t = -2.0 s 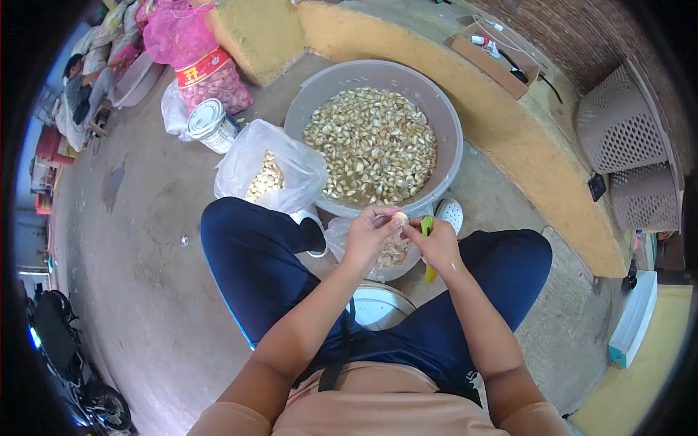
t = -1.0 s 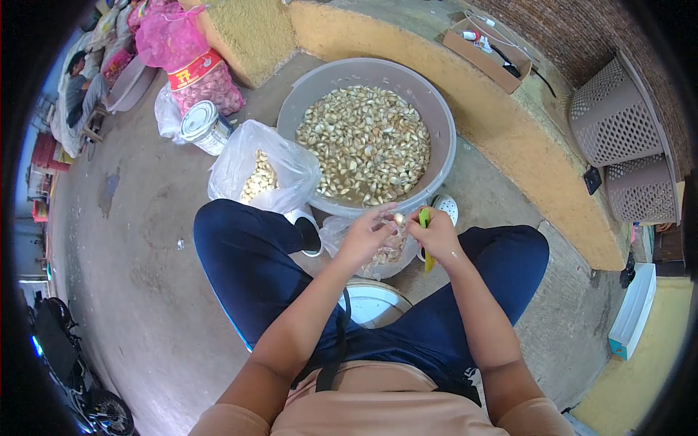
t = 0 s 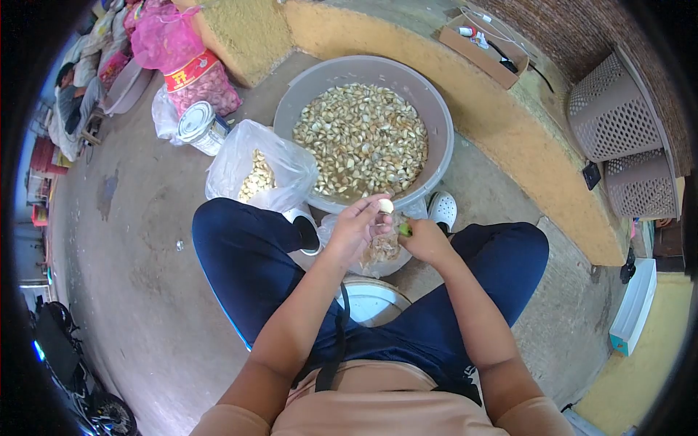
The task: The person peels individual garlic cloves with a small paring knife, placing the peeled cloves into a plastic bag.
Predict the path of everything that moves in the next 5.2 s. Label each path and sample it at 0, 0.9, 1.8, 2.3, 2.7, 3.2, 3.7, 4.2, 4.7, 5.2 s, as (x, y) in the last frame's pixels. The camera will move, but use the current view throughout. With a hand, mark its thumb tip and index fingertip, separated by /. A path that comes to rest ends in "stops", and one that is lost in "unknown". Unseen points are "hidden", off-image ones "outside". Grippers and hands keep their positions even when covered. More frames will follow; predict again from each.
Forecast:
small yellow-green paring knife: (406, 229) (420, 231) (420, 232) (417, 235) (418, 236) (417, 234) (414, 235) (414, 235) (419, 232) (411, 211)
garlic clove: (385, 205) (389, 209) (392, 209) (388, 211) (392, 213) (396, 207) (392, 208) (394, 205) (402, 203) (373, 196)
left hand: (377, 203)/(387, 198) (384, 217)/(387, 203) (384, 218)/(383, 220) (384, 217)/(384, 219) (384, 220)/(383, 219) (381, 208)/(383, 205) (383, 213)/(380, 210) (383, 210)/(382, 198) (383, 224)/(380, 215) (371, 240)/(367, 233)
right hand: (401, 238)/(408, 234) (395, 214)/(395, 217) (394, 215)/(396, 210) (395, 211)/(394, 211) (393, 214)/(396, 217) (400, 208)/(396, 208) (393, 211)/(392, 208) (395, 209)/(393, 205) (409, 199)/(407, 203) (400, 218)/(410, 215)

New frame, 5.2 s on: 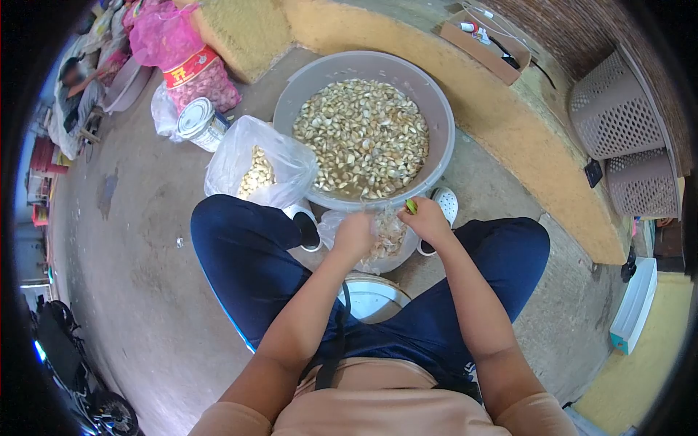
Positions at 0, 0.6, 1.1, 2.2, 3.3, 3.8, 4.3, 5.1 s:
small yellow-green paring knife: (412, 207) (378, 199) (424, 187) (415, 171) (411, 177) (412, 175) (410, 180) (408, 184)
garlic clove: (373, 192) (341, 184) hidden hidden hidden hidden hidden hidden
left hand: (371, 236)/(367, 230) (366, 266)/(371, 258) (371, 258)/(373, 253) (374, 181)/(373, 180) (373, 183)/(368, 173) (380, 187)/(381, 185) (387, 190)/(380, 188) (384, 195)/(385, 189)
right hand: (400, 214)/(411, 211) (351, 191)/(355, 188) (391, 168)/(393, 179) (424, 179)/(424, 174) (422, 184)/(419, 174) (426, 184)/(422, 174) (425, 186)/(419, 178) (420, 190)/(415, 181)

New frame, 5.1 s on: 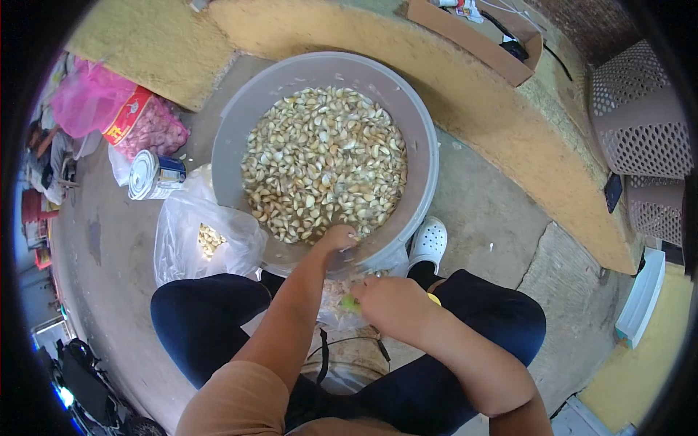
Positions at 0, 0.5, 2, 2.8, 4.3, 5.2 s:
small yellow-green paring knife: (354, 302) (382, 232) (338, 321) (341, 331) (350, 304) (344, 319)
handful of unpeeled garlic cloves: (353, 235) (329, 223) (274, 303) (285, 318) (287, 301) (281, 295)
garlic clove: hidden hidden (299, 290) (306, 295) (315, 290) (306, 304)
left hand: (354, 245)/(356, 234) (329, 214)/(332, 206) (268, 271)/(288, 280) (296, 304)/(311, 295) (305, 308)/(295, 295) (302, 307)/(297, 298)
right hand: (371, 310)/(365, 295) (379, 242)/(387, 231) (297, 303)/(300, 278) (310, 299)/(320, 294) (321, 283)/(321, 279) (318, 315)/(317, 303)

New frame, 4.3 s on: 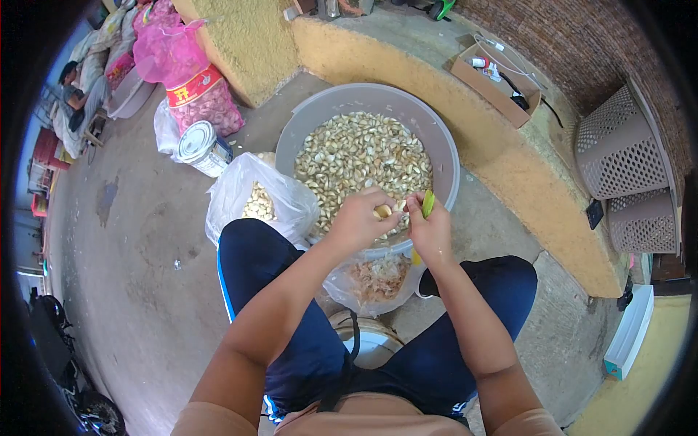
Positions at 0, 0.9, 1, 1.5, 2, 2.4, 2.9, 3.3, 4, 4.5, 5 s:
small yellow-green paring knife: (424, 220) (428, 217) (424, 219) (426, 220) (425, 232) (425, 228) (438, 219) (436, 230) (391, 258) (394, 252) (417, 234)
handful of unpeeled garlic cloves: (382, 213) (376, 209) (376, 209) (377, 212) (379, 210) (381, 209) (377, 209) (371, 209) (359, 209) (359, 214) (359, 218)
garlic clove: (404, 206) (399, 211) (399, 214) (399, 217) (399, 204) (398, 205) (396, 211) (386, 197) (379, 201) hidden hidden
left hand: (396, 217)/(389, 209) (393, 216)/(386, 215) (393, 219)/(387, 217) (393, 220)/(389, 218) (393, 206)/(392, 204) (401, 217)/(402, 200) (394, 217)/(399, 209) (386, 202)/(390, 193) (378, 193)/(379, 195) (270, 197)/(265, 182) (372, 195)/(375, 208)
right hand: (409, 201)/(406, 203) (409, 216)/(412, 204) (409, 220)/(413, 207) (407, 217)/(409, 216) (410, 209)/(406, 213) (406, 210)/(404, 215) (426, 198)/(421, 200) (424, 209)/(420, 205) (398, 267)/(403, 262) (393, 262)/(401, 256) (392, 220)/(393, 213)

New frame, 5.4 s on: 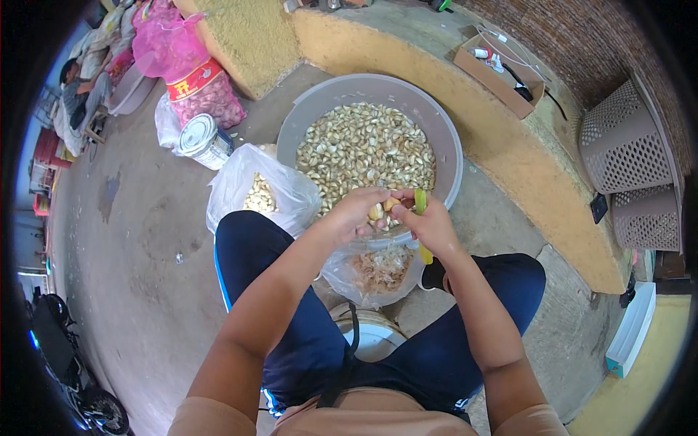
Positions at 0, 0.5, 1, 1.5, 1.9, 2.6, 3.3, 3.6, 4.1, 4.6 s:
small yellow-green paring knife: (423, 225) (421, 228) (421, 228) (422, 229) (427, 230) (434, 225) (436, 226) stops
garlic clove: (390, 204) (394, 206) (399, 197) (398, 204) (402, 207) (413, 198) (417, 201) (413, 206) (405, 207) (409, 214)
left hand: (388, 192)/(395, 199) (394, 197)/(394, 200) (390, 200)/(390, 193) (385, 208)/(379, 204) (390, 210)/(386, 210) (375, 192)/(373, 191) (399, 264)/(397, 259) (394, 267)/(393, 263) (398, 271)/(395, 266) (397, 215)/(399, 203)
right hand: (395, 206)/(393, 198) (403, 200)/(397, 199) (408, 195)/(405, 195) (403, 202)/(394, 200) (412, 199)/(397, 201) (421, 190)/(408, 195) (422, 188)/(408, 203) (415, 194)/(406, 209) (408, 203)/(405, 212) (409, 221)/(412, 220)

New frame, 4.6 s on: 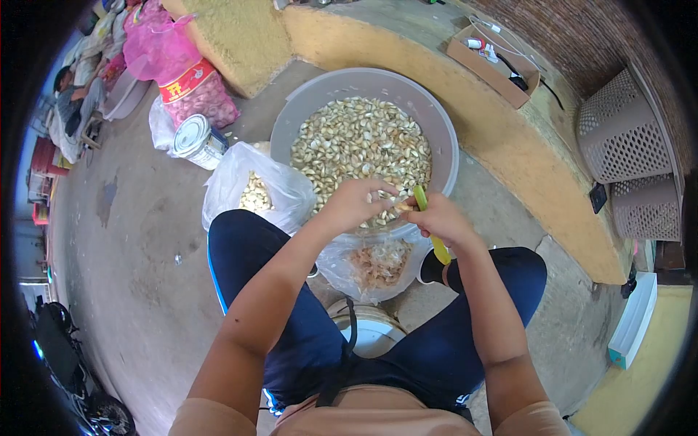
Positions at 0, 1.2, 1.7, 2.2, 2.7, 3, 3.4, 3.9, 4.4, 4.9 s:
small yellow-green paring knife: (431, 223) (421, 222) (416, 225) (422, 220) (421, 221) (421, 221) (425, 218) (432, 215) (429, 221) (366, 209)
garlic clove: (402, 207) (396, 197) (396, 199) (405, 193) (401, 198) (397, 197) (405, 189) (411, 187) (403, 199) hidden
left hand: (390, 208)/(392, 196) (387, 197)/(383, 196) (388, 199)/(385, 194) (382, 191)/(379, 194) (395, 198)/(389, 199) (387, 187)/(386, 193) (387, 193)/(381, 202) (379, 261)/(384, 247) (378, 249)/(376, 242) (379, 280)/(375, 274)
right hand: (403, 215)/(406, 213) (398, 198)/(396, 196) (395, 204)/(397, 204) (406, 197)/(401, 186) (402, 205)/(396, 189) (400, 205)/(394, 189) (408, 197)/(403, 182) (414, 192)/(411, 180) (405, 204)/(404, 200) (362, 223)/(366, 215)

